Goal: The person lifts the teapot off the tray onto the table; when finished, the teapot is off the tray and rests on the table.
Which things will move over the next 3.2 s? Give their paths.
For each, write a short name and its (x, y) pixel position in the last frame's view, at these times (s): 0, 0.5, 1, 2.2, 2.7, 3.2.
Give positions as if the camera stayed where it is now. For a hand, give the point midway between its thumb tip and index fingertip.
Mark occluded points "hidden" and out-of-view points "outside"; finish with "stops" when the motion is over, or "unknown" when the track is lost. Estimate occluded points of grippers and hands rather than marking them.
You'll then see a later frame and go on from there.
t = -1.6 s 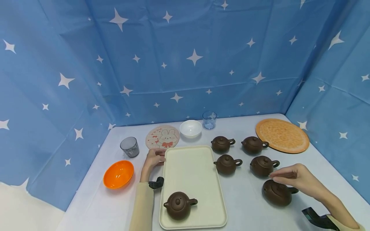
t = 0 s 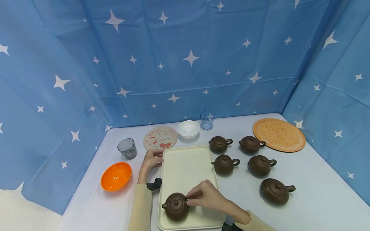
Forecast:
round dark brown clay teapot: (177, 207) (177, 206) (177, 207) (218, 189) (230, 192) (233, 193)
right hand: (188, 203) (190, 204) (190, 204) (233, 185) (244, 188) (246, 189)

